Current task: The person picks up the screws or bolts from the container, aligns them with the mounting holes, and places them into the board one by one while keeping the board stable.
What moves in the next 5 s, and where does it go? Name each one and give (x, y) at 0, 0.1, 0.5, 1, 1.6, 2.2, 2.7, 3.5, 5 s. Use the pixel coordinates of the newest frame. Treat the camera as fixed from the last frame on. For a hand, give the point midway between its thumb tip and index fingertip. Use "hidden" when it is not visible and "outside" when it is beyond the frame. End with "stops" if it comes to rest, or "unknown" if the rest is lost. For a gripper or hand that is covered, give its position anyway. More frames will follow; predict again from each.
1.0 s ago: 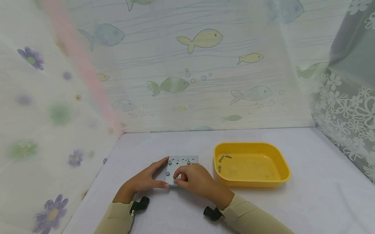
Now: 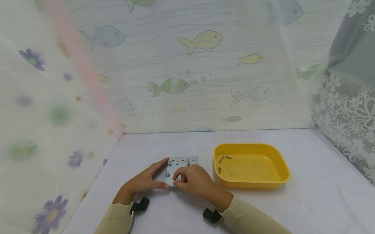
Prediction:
small silver screw: (229, 158) (229, 158) (229, 158) (229, 158) (229, 158) (229, 158) (229, 158) (229, 158) (220, 159)
right hand: (172, 183) (173, 183) (173, 183) (173, 184) (177, 175) (204, 157) (219, 157) (228, 161) (218, 163)

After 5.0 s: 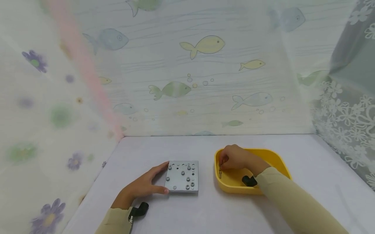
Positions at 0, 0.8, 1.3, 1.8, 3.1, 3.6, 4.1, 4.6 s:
small silver screw: (221, 164) (221, 158) (215, 155) (203, 161) (193, 173) stops
right hand: (219, 167) (219, 159) (213, 155) (201, 162) (191, 174) (190, 174) (196, 165) (210, 158)

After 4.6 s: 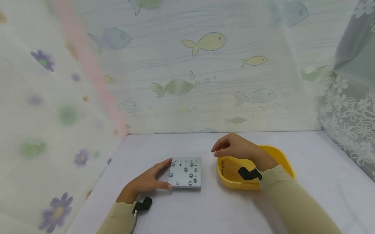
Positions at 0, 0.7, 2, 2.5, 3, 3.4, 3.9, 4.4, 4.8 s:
small silver screw: (223, 163) (223, 163) (223, 167) (223, 168) (224, 168) (230, 167) (232, 161) (223, 160) (212, 159)
right hand: (212, 154) (224, 161) (223, 168) (223, 168) (224, 167) (230, 163) (231, 159) (221, 156) (210, 155)

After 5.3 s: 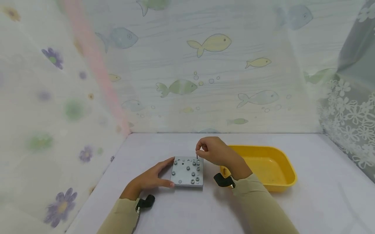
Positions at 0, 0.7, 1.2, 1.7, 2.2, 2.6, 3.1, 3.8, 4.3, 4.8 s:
small silver screw: (197, 157) (185, 158) (182, 162) stops
right hand: (196, 153) (183, 155) (180, 158) (180, 161) (181, 163) (181, 161) (185, 160) (211, 156) (225, 163) (225, 170)

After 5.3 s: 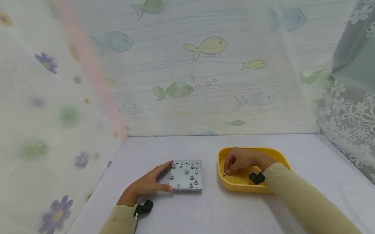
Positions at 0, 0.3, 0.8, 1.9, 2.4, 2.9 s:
small silver screw: (226, 174) (226, 168) (226, 158) (204, 154) (197, 160) (196, 163)
right hand: (225, 172) (226, 167) (226, 158) (204, 153) (195, 159) (194, 162)

